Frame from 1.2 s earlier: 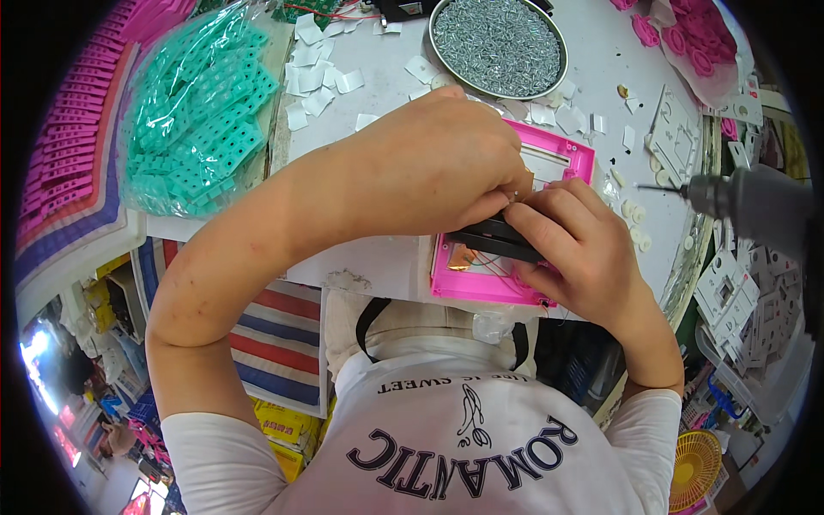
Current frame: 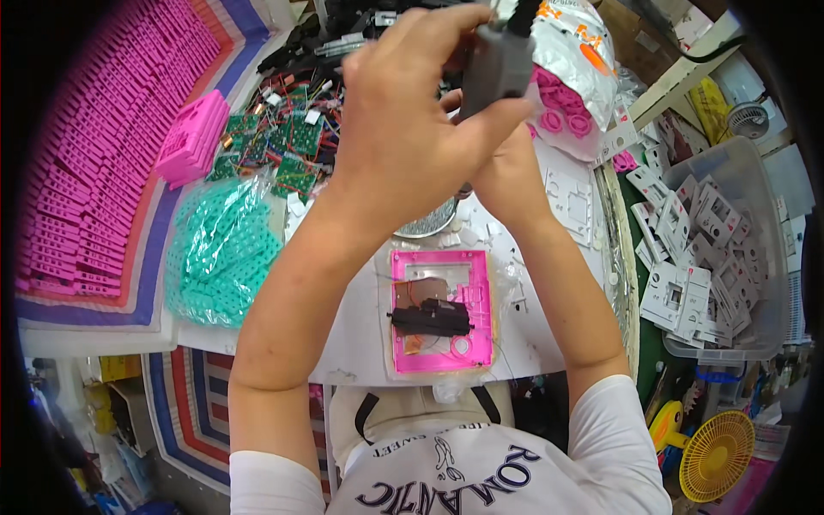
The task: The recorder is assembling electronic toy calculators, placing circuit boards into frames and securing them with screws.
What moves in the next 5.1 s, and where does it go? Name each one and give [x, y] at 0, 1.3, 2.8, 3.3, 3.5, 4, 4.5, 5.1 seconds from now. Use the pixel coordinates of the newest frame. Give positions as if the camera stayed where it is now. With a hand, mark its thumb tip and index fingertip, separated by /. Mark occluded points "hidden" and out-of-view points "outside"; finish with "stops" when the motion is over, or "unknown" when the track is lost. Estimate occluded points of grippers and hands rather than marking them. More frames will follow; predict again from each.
gray electric screwdriver: [494, 75] [562, 288] [547, 314] [526, 131] [526, 131] [526, 131] [526, 131] [596, 225]
black plastic module: [431, 319] [426, 317] [417, 319] [426, 282] [431, 270] [432, 268] [425, 267] [425, 267]
left hand: [526, 100]/[493, 22] [424, 346]/[412, 310] [430, 343]/[417, 322] [433, 333]/[405, 277] [428, 325]/[410, 276] [424, 318]/[421, 268] [405, 207]/[401, 193] [443, 299]/[447, 289]
right hand: [434, 136]/[438, 109] [494, 327]/[487, 267] [457, 365]/[434, 294] [469, 299]/[460, 274] [461, 257]/[463, 255] [469, 279]/[447, 253] [481, 254]/[461, 187] [560, 238]/[541, 161]

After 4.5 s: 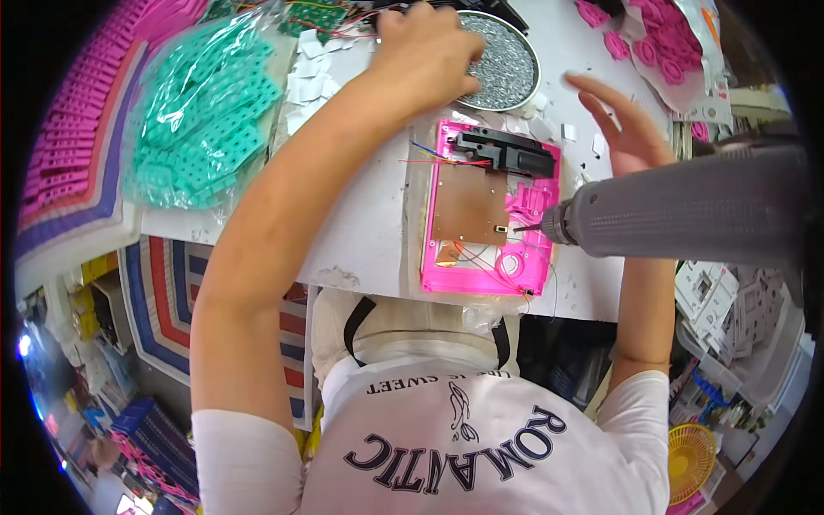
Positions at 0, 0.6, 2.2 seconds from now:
gray electric screwdriver: [682, 212] [725, 199] [695, 148]
black plastic module: [505, 152] [505, 152] [538, 160]
left hand: [471, 72]/[470, 54] [510, 202]/[521, 191] [514, 179]/[525, 155]
right hand: [602, 165]/[581, 69] [734, 209]/[723, 101] [627, 119]/[637, 84]

